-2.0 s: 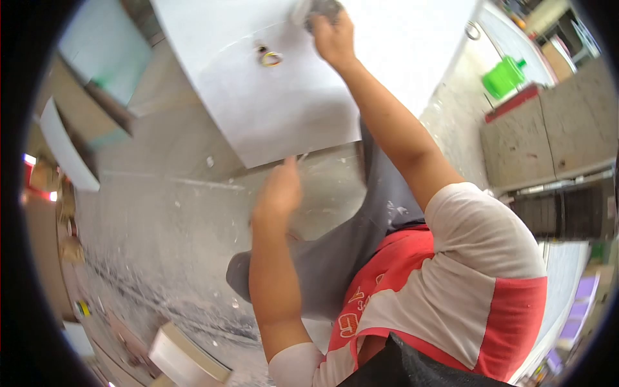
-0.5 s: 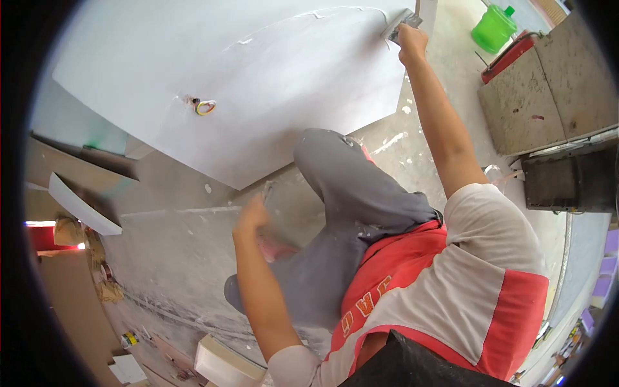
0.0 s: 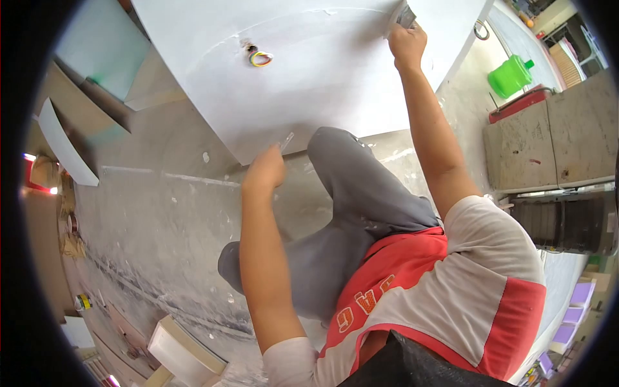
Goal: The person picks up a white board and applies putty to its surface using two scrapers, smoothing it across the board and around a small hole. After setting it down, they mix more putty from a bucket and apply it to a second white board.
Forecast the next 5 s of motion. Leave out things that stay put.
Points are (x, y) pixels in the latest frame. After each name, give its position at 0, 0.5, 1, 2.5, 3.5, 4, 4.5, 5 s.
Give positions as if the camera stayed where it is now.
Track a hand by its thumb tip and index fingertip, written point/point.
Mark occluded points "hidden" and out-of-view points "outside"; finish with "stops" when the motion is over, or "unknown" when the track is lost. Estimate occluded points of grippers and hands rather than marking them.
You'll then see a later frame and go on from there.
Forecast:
small dark metal scraper: (402, 17) (287, 14) (181, 73) (442, 72) (410, 48) (307, 44) (276, 66) (317, 43)
wide shiny metal scraper: (285, 142) (275, 156) (263, 171) (289, 190) (276, 178) (268, 178) (244, 157) (276, 132)
left hand: (274, 161)/(276, 154) (268, 170)/(269, 162) (253, 195)/(254, 181) (282, 207)/(279, 190) (266, 201)/(265, 181) (258, 204)/(256, 190) (231, 176)/(229, 158) (255, 101)/(254, 79)
right hand: (395, 18)/(393, 26) (270, 21)/(282, 13) (186, 84)/(191, 71) (438, 80)/(436, 80) (404, 57)/(404, 56) (304, 55)/(308, 33) (288, 77)/(277, 59) (325, 58)/(313, 42)

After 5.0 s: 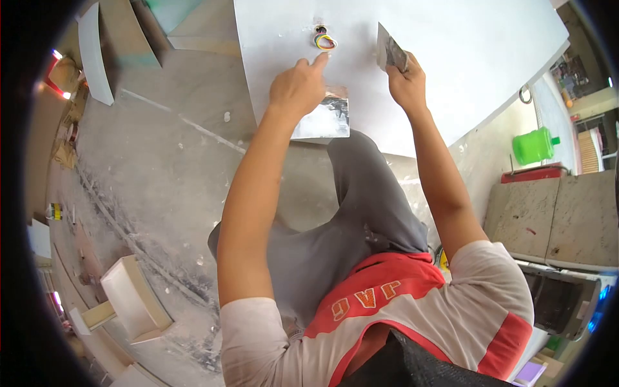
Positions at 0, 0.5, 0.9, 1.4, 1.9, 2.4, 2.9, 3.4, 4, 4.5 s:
small dark metal scraper: (391, 50) (367, 31) (457, 110) (456, 147) (445, 111) (385, 58) (362, 49) (328, 83) (351, 32) (345, 20)
wide shiny metal scraper: (324, 113) (334, 97) (331, 109) (280, 130) (268, 171) (262, 166) (268, 94) (222, 96) (262, 105) (249, 104)
left hand: (317, 77)/(322, 57) (328, 62)/(332, 45) (323, 72)/(322, 57) (277, 104)/(270, 107) (256, 153)/(247, 147) (251, 150)/(244, 144) (243, 102)/(247, 100) (202, 108)/(202, 103) (255, 117)/(246, 99) (241, 120)/(235, 102)
right hand: (393, 65)/(388, 48) (371, 46)/(368, 36) (456, 115)/(458, 112) (459, 147)/(460, 146) (440, 110)/(440, 109) (380, 60)/(381, 57) (361, 73)/(362, 57) (333, 104)/(326, 98) (355, 38)/(352, 31) (312, 13)/(323, 12)

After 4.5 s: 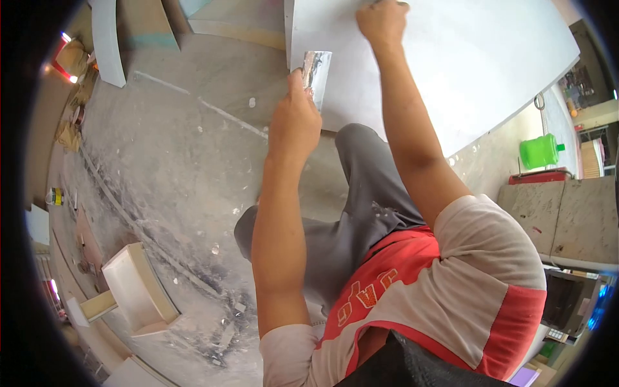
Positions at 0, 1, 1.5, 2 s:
small dark metal scraper: (406, 17) outside (349, 43) (366, 23)
wide shiny metal scraper: (315, 79) (299, 88) (279, 88) (283, 86)
left hand: (307, 95)/(299, 76) (292, 98)/(283, 82) (273, 102)/(263, 89) (276, 97)/(269, 86)
right hand: (371, 6)/(380, 6) outside (352, 46)/(349, 39) (352, 35)/(366, 25)

